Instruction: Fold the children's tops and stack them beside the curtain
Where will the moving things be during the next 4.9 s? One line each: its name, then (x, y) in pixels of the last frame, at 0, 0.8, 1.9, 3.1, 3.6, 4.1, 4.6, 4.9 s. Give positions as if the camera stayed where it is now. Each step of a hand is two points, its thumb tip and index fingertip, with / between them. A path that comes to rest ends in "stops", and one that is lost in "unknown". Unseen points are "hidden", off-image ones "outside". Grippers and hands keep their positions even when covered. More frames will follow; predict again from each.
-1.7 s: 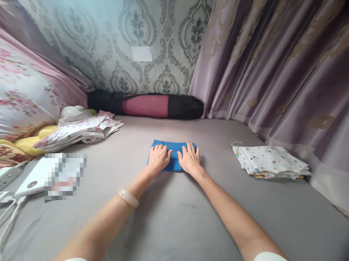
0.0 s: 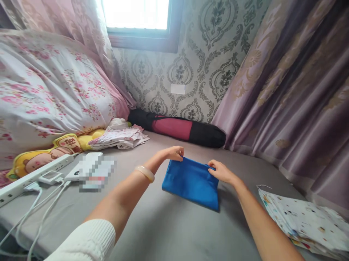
blue children's top: (192, 182) (193, 166) (189, 175) stops
left hand: (180, 160)/(183, 157) (174, 163)/(180, 163) (188, 172)/(187, 167) (188, 171)/(190, 165) (189, 171)/(191, 165) (189, 170)/(186, 161) (185, 166)/(182, 159) (183, 168)/(179, 160)
right hand: (209, 169)/(206, 167) (211, 175)/(205, 173) (192, 174)/(193, 166) (190, 172)/(190, 164) (191, 171)/(192, 165) (192, 171)/(196, 164) (198, 170)/(200, 164) (200, 174)/(203, 168)

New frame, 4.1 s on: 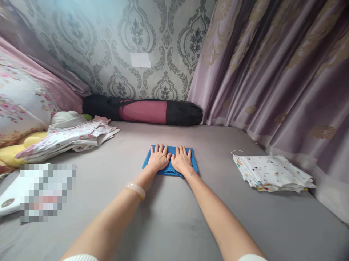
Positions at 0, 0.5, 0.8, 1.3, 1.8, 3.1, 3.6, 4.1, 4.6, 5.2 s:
left hand: (170, 154)/(167, 146) (166, 152)/(162, 145) (164, 154)/(159, 146) (159, 159)/(155, 151) (156, 160)/(154, 152) (138, 158)/(140, 152) (135, 156)/(136, 151) (134, 154)/(135, 151) (133, 153)/(134, 151) (143, 156)/(145, 151)
right hand: (174, 155)/(177, 146) (179, 152)/(181, 146) (182, 155)/(184, 148) (183, 158)/(186, 150) (180, 157)/(183, 149) (162, 155)/(167, 148) (152, 154)/(157, 147) (150, 153)/(154, 145) (147, 153)/(151, 145) (145, 158)/(150, 151)

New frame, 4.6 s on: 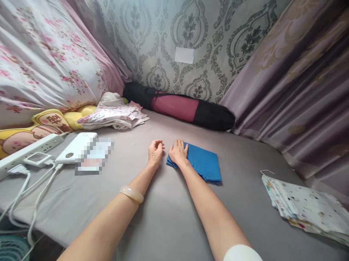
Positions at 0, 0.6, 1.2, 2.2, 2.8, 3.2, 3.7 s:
left hand: (162, 144)/(162, 142) (170, 148)/(172, 144) (182, 161)/(185, 153) (185, 166)/(185, 154) unknown
right hand: (172, 146)/(176, 140) (171, 151)/(175, 145) (187, 151)/(190, 145) (194, 156)/(197, 150) (200, 158)/(203, 151) (201, 159)/(204, 152) (204, 164)/(208, 157)

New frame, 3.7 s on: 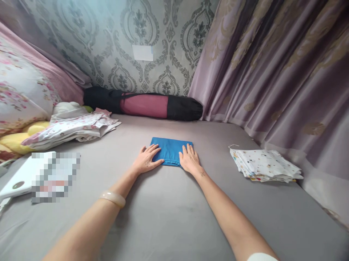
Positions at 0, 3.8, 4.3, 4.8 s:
blue children's top: (172, 152) (260, 155) (253, 157) (242, 152)
left hand: (164, 160)/(162, 149) (260, 156)/(253, 156) (254, 159)/(247, 160) (235, 161)/(232, 163)
right hand: (181, 152)/(184, 145) (296, 147)/(301, 148) (294, 155)/(292, 154) (279, 149)/(275, 149)

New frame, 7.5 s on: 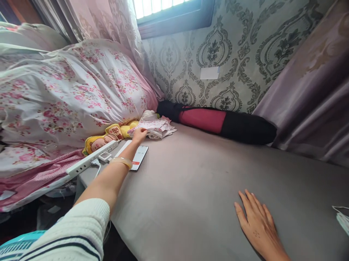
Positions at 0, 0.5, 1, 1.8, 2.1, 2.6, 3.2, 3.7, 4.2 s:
white children's top with pink hearts and collar: (153, 125) (152, 125) (152, 125) (162, 121) (173, 122) (195, 135) (229, 186) (233, 183) (260, 181)
left hand: (147, 132)/(147, 131) (143, 129)/(139, 128) (143, 128)/(140, 128) (167, 114)/(162, 115) (178, 107)/(174, 109) (197, 110)/(192, 113) (267, 153)/(229, 143) (227, 166)/(236, 142) (216, 151)/(214, 152)
right hand: (238, 206)/(239, 193) (238, 205)/(239, 193) (238, 205)/(239, 193) (237, 204)/(239, 193) (237, 205)/(239, 193) (238, 205)/(239, 193) (267, 179)/(254, 171) (282, 146)/(272, 142) (321, 144)/(317, 136)

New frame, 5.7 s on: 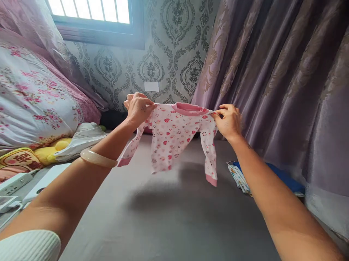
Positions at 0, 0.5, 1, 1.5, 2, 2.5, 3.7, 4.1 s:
white children's top with pink hearts and collar: (173, 134) (172, 161) (176, 144) (178, 139) (173, 140) (183, 152) (166, 181) (166, 182)
left hand: (158, 105)/(155, 106) (158, 113)/(155, 115) (159, 116)/(155, 115) (157, 110)/(155, 114) (148, 116)/(147, 116) (149, 120)/(149, 120) (143, 138)/(143, 137) (148, 142)/(148, 144)
right hand: (210, 112)/(212, 115) (203, 123)/(203, 126) (206, 121)/(204, 122) (205, 115)/(205, 118) (213, 118)/(213, 113) (224, 109)/(223, 105) (200, 143)/(198, 143) (194, 147)/(193, 146)

